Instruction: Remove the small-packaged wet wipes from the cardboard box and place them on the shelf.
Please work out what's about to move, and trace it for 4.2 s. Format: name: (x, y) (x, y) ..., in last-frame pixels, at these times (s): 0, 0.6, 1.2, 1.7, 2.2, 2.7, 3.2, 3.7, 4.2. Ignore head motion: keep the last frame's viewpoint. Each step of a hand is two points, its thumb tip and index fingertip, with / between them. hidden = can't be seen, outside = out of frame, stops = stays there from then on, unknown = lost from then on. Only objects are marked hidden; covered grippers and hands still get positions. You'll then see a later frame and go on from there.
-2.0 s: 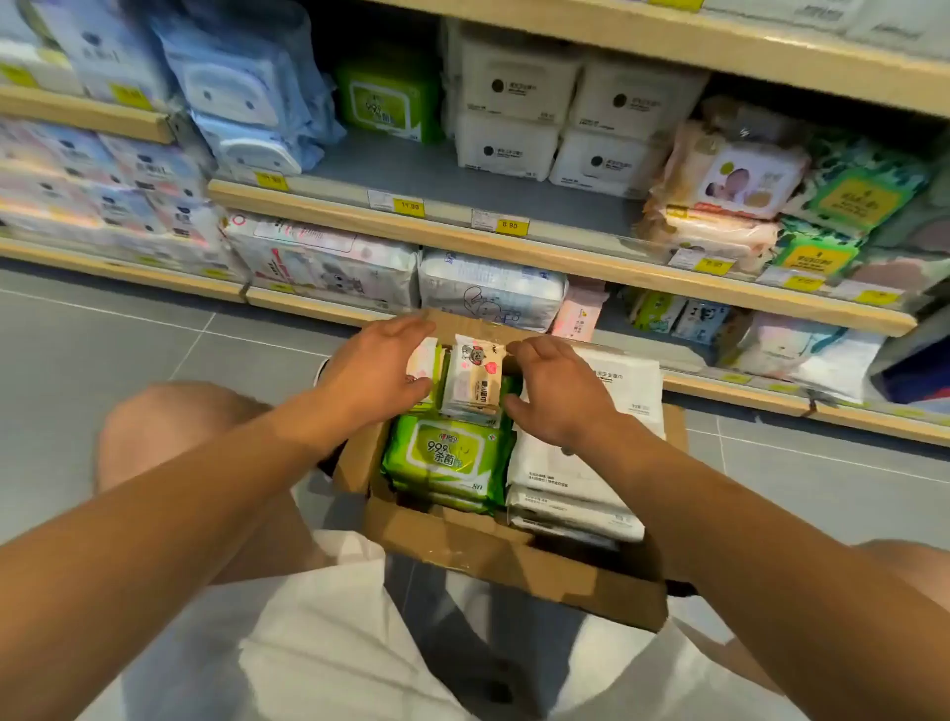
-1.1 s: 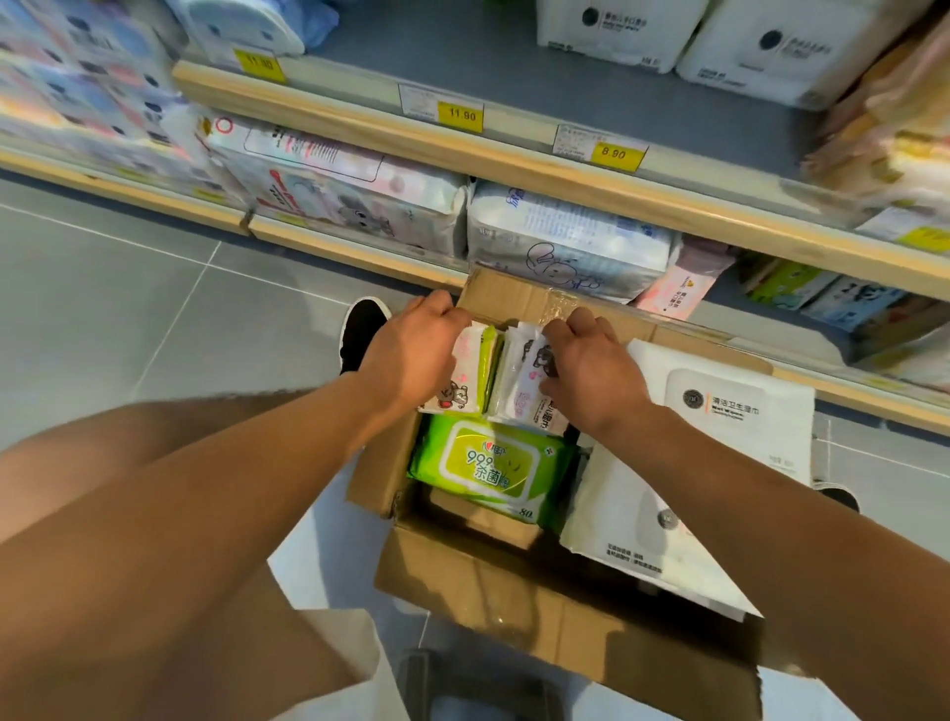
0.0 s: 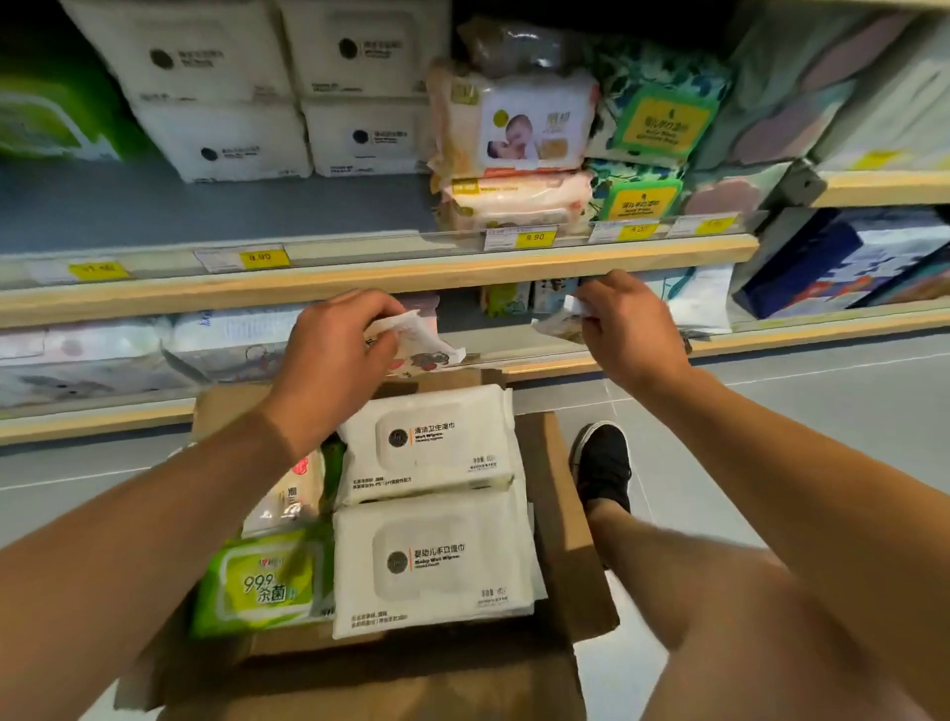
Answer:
small white cartoon wipes pack: (420, 345) (487, 333) (486, 340) (489, 344) (495, 346) (537, 329) (531, 311) (526, 305) (513, 302)
small white cartoon wipes pack: (561, 323) (551, 325) (553, 324) (555, 312) (561, 296) stops
left hand: (396, 330)/(406, 314) (482, 319)/(487, 308) (474, 328)/(485, 322) (482, 334)/(489, 325) (493, 334)/(500, 324) (530, 314)/(535, 310) (527, 305)/(527, 307) (530, 319)/(521, 310) (512, 352)/(505, 304)
right hand: (595, 310)/(582, 302) (577, 330)/(565, 319) (570, 323)/(563, 313) (572, 314)/(568, 306) (541, 345)/(553, 305) (552, 367)/(564, 317) (549, 375)/(562, 326) (547, 370)/(561, 321) (560, 363)/(566, 304)

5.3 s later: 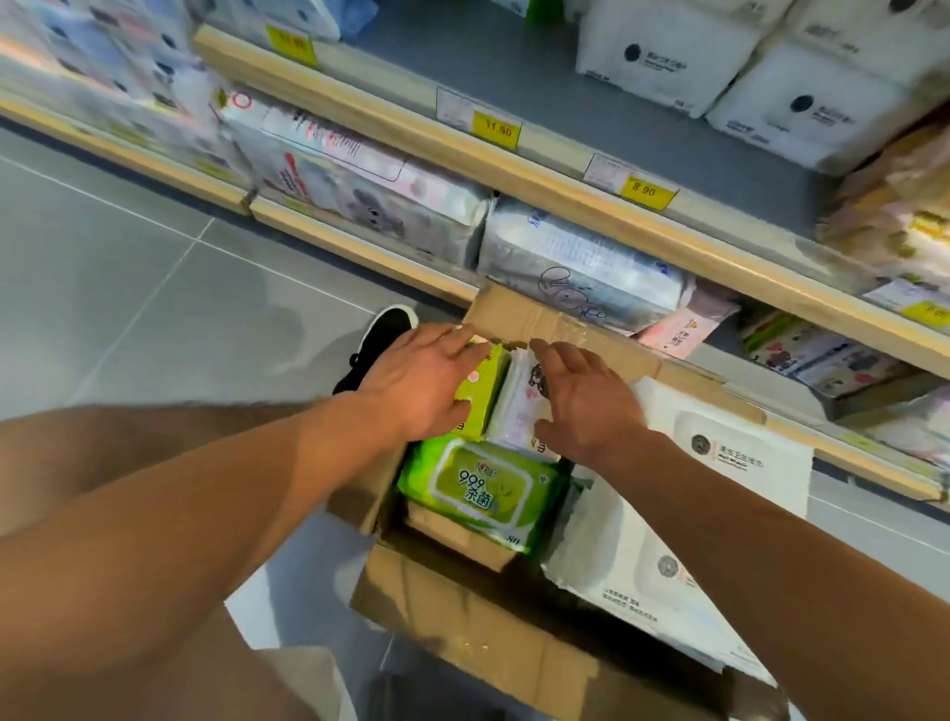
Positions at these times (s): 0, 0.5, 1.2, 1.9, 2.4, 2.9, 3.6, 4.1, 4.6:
small green wipes pack: (475, 389) (477, 390) (668, 361) (876, 420) (836, 393) (801, 391) (799, 393) (792, 397) (838, 406)
small white cartoon wipes pack: (521, 403) (527, 407) (808, 385) (929, 438) (826, 401) (835, 399) (843, 383) (854, 376) (854, 376)
left hand: (469, 402)/(486, 339) (457, 393)/(481, 341) (637, 335)/(675, 318) (862, 401)/(890, 399) (838, 383)/(845, 376) (800, 378)/(818, 372) (802, 381)/(821, 378) (799, 385)/(816, 381) (838, 397)/(860, 396)
right hand: (536, 420)/(534, 338) (552, 400)/(555, 350) (886, 397)/(867, 348) outside (855, 431)/(857, 414) (857, 421)/(859, 400) (830, 415)/(863, 390) (800, 410)/(839, 385) (814, 446)/(858, 406)

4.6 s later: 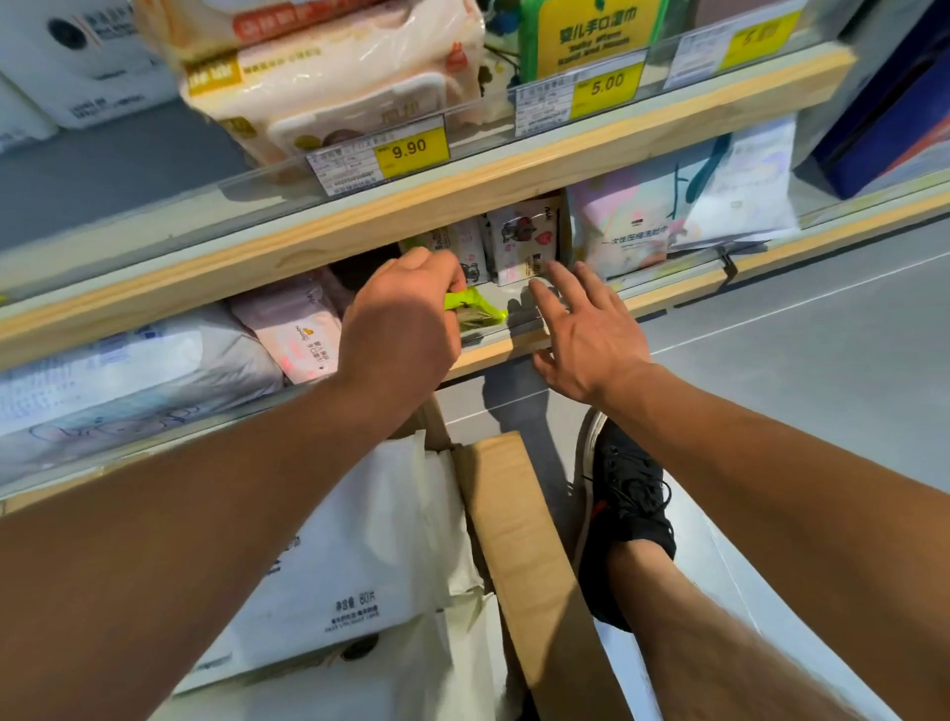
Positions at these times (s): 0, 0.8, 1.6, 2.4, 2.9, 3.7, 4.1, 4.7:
small green wipes pack: (472, 308) (472, 271) (454, 258) stops
small beige cartoon wipes pack: (3, 680) (3, 680) (3, 680) (3, 680) (3, 680) outside outside (262, 422)
small blue panda wipes pack: (143, 596) (143, 596) (143, 596) (143, 596) (143, 596) outside outside (540, 292)
left hand: (440, 310)/(455, 292) (457, 262)/(464, 267) (381, 400)/(367, 290) outside outside outside outside (213, 415)/(215, 385)
right hand: (528, 347)/(535, 269) (508, 366)/(517, 295) (469, 378)/(468, 258) outside (68, 672)/(20, 558) outside outside (566, 288)/(551, 262)

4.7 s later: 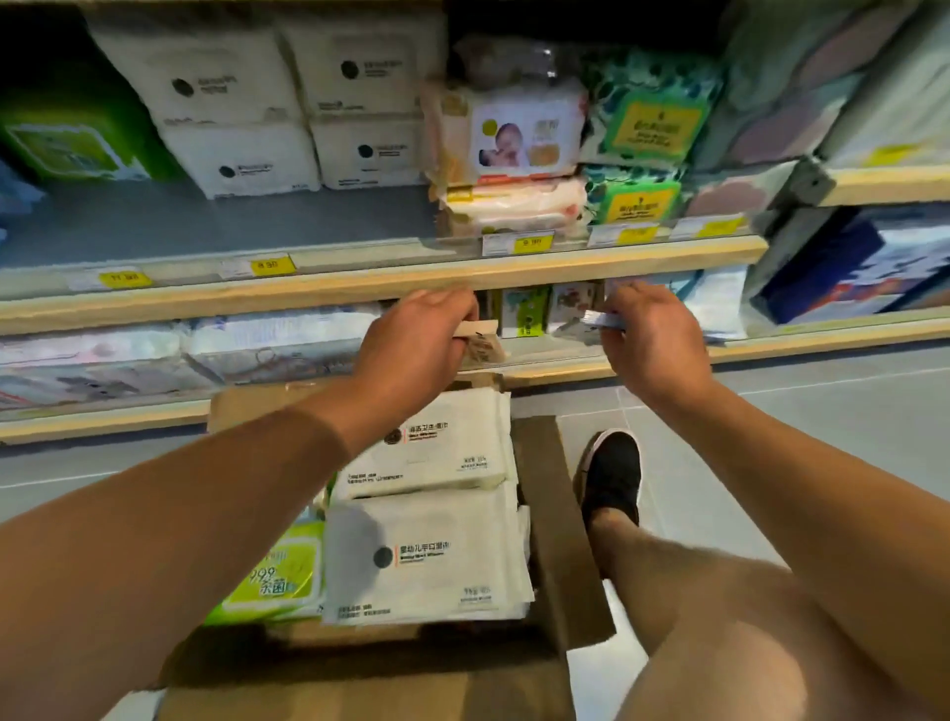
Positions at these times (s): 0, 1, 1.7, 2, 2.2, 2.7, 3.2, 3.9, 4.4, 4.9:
small beige cartoon wipes pack: (481, 343) (494, 348) (493, 350) (496, 352) (496, 350) (534, 336) (532, 327) (532, 310) stops
small blue panda wipes pack: (597, 323) (578, 328) (574, 312) stops
left hand: (463, 336)/(473, 322) (486, 339)/(493, 329) (489, 337)/(497, 328) (493, 339)/(498, 328) (493, 335)/(498, 327) (528, 325)/(535, 311) (530, 316)/(538, 308) (547, 338)/(547, 298) (373, 413)/(380, 347) (176, 503)/(191, 446)
right hand: (614, 319)/(608, 307) (587, 333)/(583, 321) (569, 354)/(576, 305) (558, 351)/(563, 303) (560, 355)/(566, 304) (568, 371)/(577, 324) (560, 374)/(576, 326) (573, 365)/(585, 315) (428, 401)/(433, 330) (248, 478)/(238, 414)

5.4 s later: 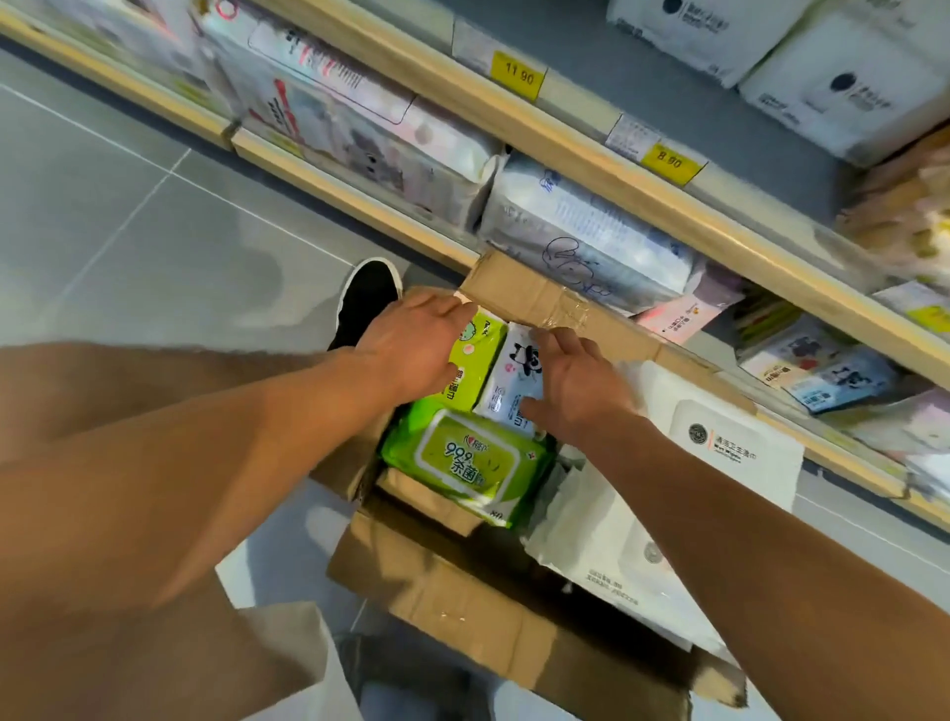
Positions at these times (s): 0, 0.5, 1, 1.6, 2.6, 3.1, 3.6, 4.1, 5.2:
small green wipes pack: (469, 357) (470, 360) (506, 377) (940, 452) (833, 394) (821, 398) (815, 399) (807, 398) (802, 378)
small blue panda wipes pack: (515, 378) (512, 381) (590, 378) outside (816, 408) (843, 404) (834, 388) (842, 386) (844, 387)
left hand: (452, 364)/(470, 296) (445, 355)/(459, 307) (482, 340)/(497, 327) (907, 393)/(922, 384) (828, 374)/(832, 371) (820, 377)/(826, 375) (817, 378)/(825, 378) (811, 376)/(820, 376) (822, 358)/(819, 351)
right hand: (521, 400)/(536, 329) (528, 385)/(536, 328) (645, 389)/(634, 377) outside (846, 425)/(850, 409) (817, 434)/(871, 387) (789, 436)/(839, 383) (792, 435)/(835, 392) (792, 449)/(840, 412)

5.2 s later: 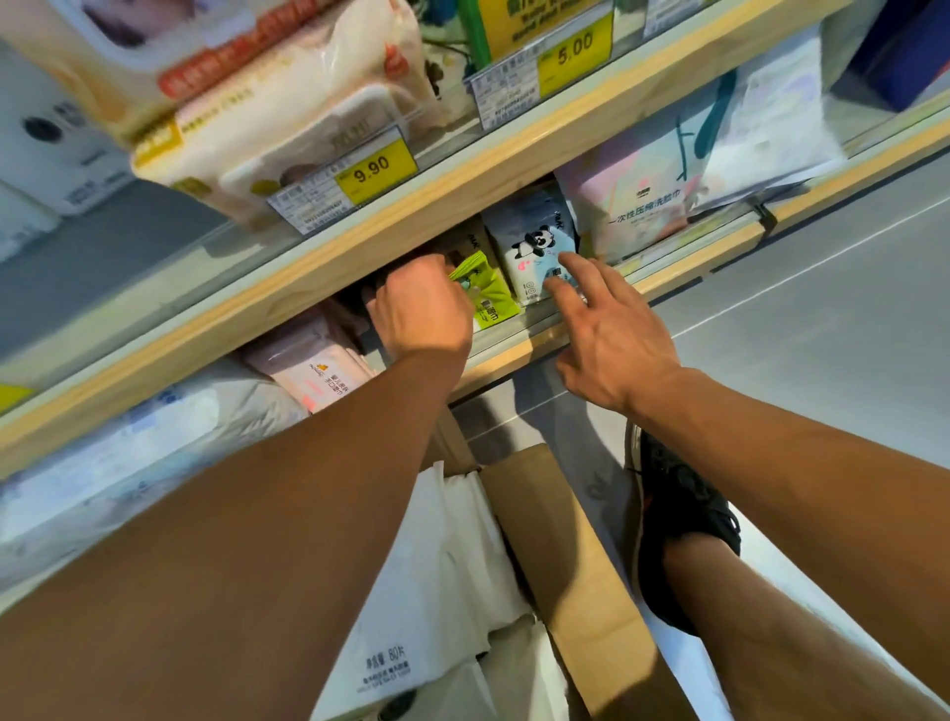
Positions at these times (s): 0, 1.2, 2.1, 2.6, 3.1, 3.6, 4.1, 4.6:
small green wipes pack: hidden hidden (153, 691) (153, 691) outside outside outside (402, 352)
small beige cartoon wipes pack: (228, 639) (228, 639) (228, 639) (228, 639) (196, 667) (48, 682) (361, 393) (557, 263)
left hand: (444, 272)/(445, 263) (395, 455)/(366, 347) outside outside/(87, 642) outside/(54, 692) outside outside (361, 365)/(368, 333)
right hand: (559, 358)/(552, 272) (509, 404)/(489, 284) outside/(41, 683) outside/(147, 615) (148, 714)/(125, 660) outside (348, 397)/(351, 363) (593, 231)/(577, 215)

